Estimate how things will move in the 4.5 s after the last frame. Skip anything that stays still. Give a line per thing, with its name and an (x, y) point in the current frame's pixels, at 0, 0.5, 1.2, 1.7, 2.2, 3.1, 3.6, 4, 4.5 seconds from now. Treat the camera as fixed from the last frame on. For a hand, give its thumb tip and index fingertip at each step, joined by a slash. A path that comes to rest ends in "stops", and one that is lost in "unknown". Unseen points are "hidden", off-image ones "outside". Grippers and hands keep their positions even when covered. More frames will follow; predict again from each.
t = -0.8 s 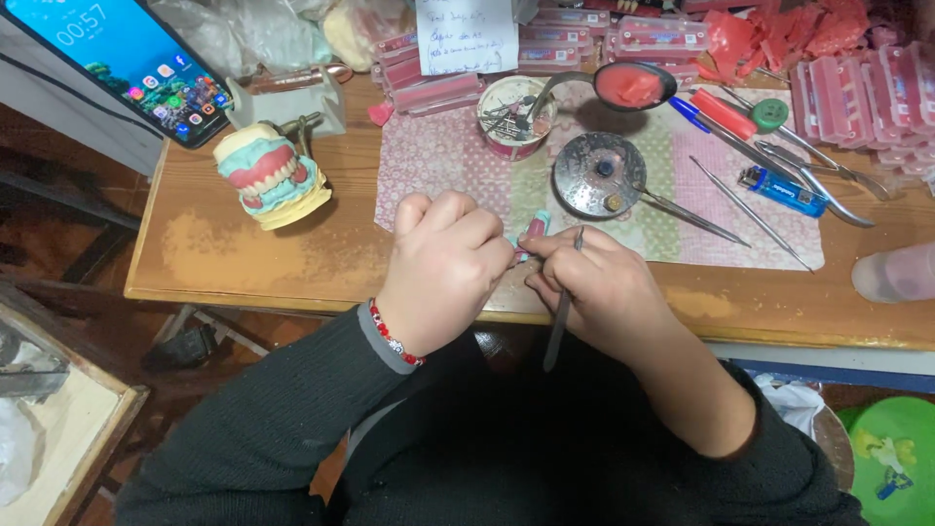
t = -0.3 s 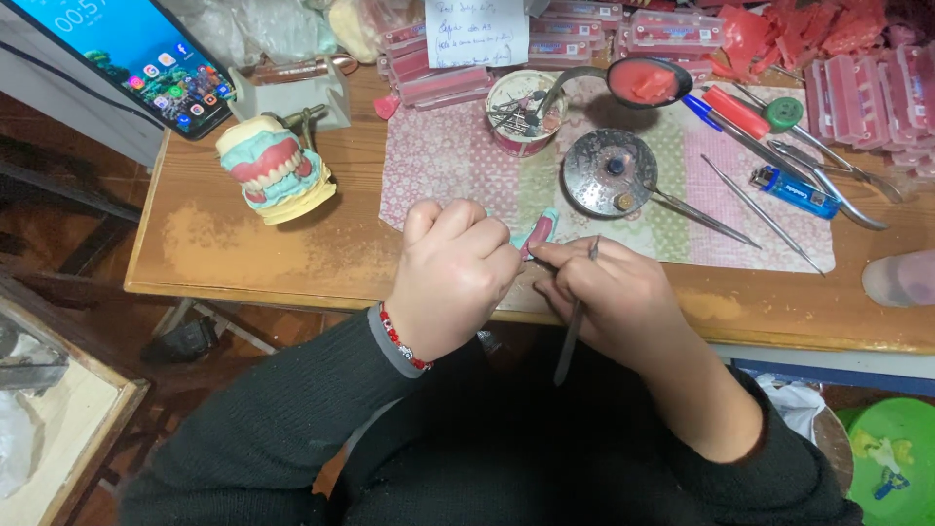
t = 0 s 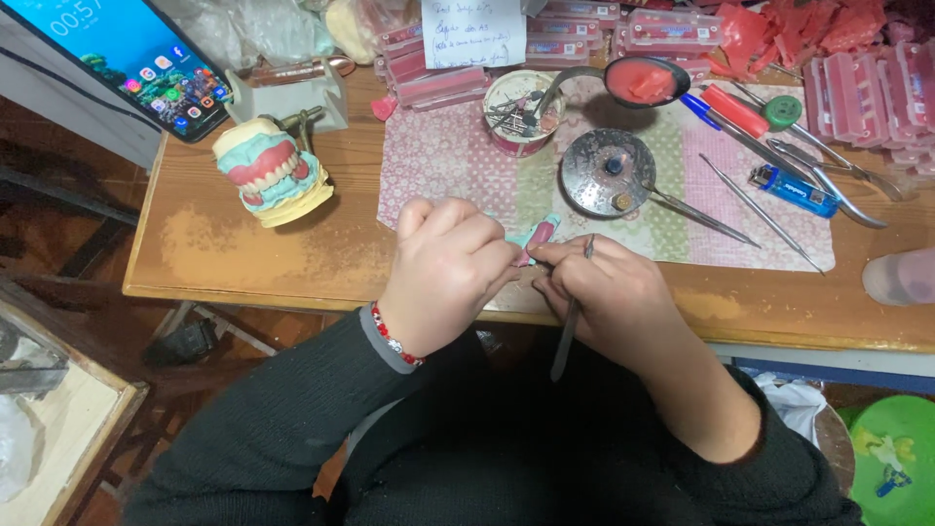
teal dental model with pink wax rim: (535, 243) (535, 241) (539, 235) (537, 236) (536, 235) (535, 223) (535, 224) (534, 231) (531, 233)
flat metal wax knife: (573, 310) (582, 305) (573, 313) (573, 320) (593, 311) (576, 312) (571, 318) (601, 317) (767, 237)
left hand: (514, 274)/(506, 263) (522, 270)/(519, 262) (521, 268)/(525, 253) (519, 268)/(512, 261) (524, 264)/(528, 247) (524, 258)/(529, 239) (514, 263)/(524, 242) (522, 263)/(529, 246) (518, 271)/(525, 226)
right hand: (540, 287)/(565, 285) (544, 276)/(579, 281) (557, 286)/(559, 283) (568, 296)/(563, 289) (560, 273)/(589, 284) (560, 286)/(562, 276) (572, 300)/(556, 278) (610, 269)/(618, 276) (800, 214)/(803, 217)

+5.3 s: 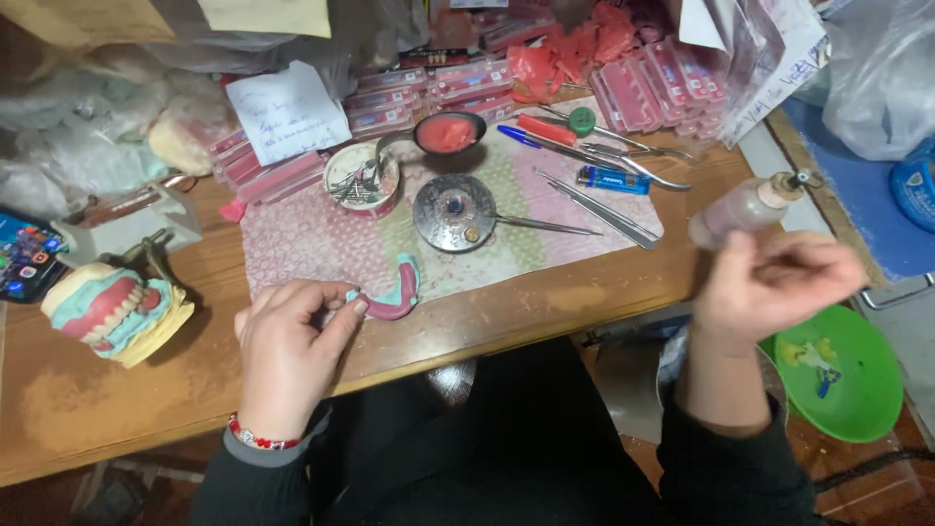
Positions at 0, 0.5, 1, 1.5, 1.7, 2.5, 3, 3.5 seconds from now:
translucent plastic alcohol torch bottle: (745, 210) (593, 263) (454, 337) (454, 344) (508, 302) (676, 232) stops
left hand: (363, 308)/(347, 299) (349, 297)/(332, 288) (339, 300)/(322, 288) (352, 302)/(335, 292) (361, 309)/(344, 294) (363, 299)/(350, 286) (386, 333)/(381, 316) (386, 333)/(393, 304)
right hand: (731, 237)/(788, 243) (573, 299)/(595, 254) (457, 374)/(454, 308) (465, 369)/(465, 309) (507, 333)/(516, 273) (636, 246)/(648, 239) (425, 337)/(417, 322) (442, 327)/(441, 310)

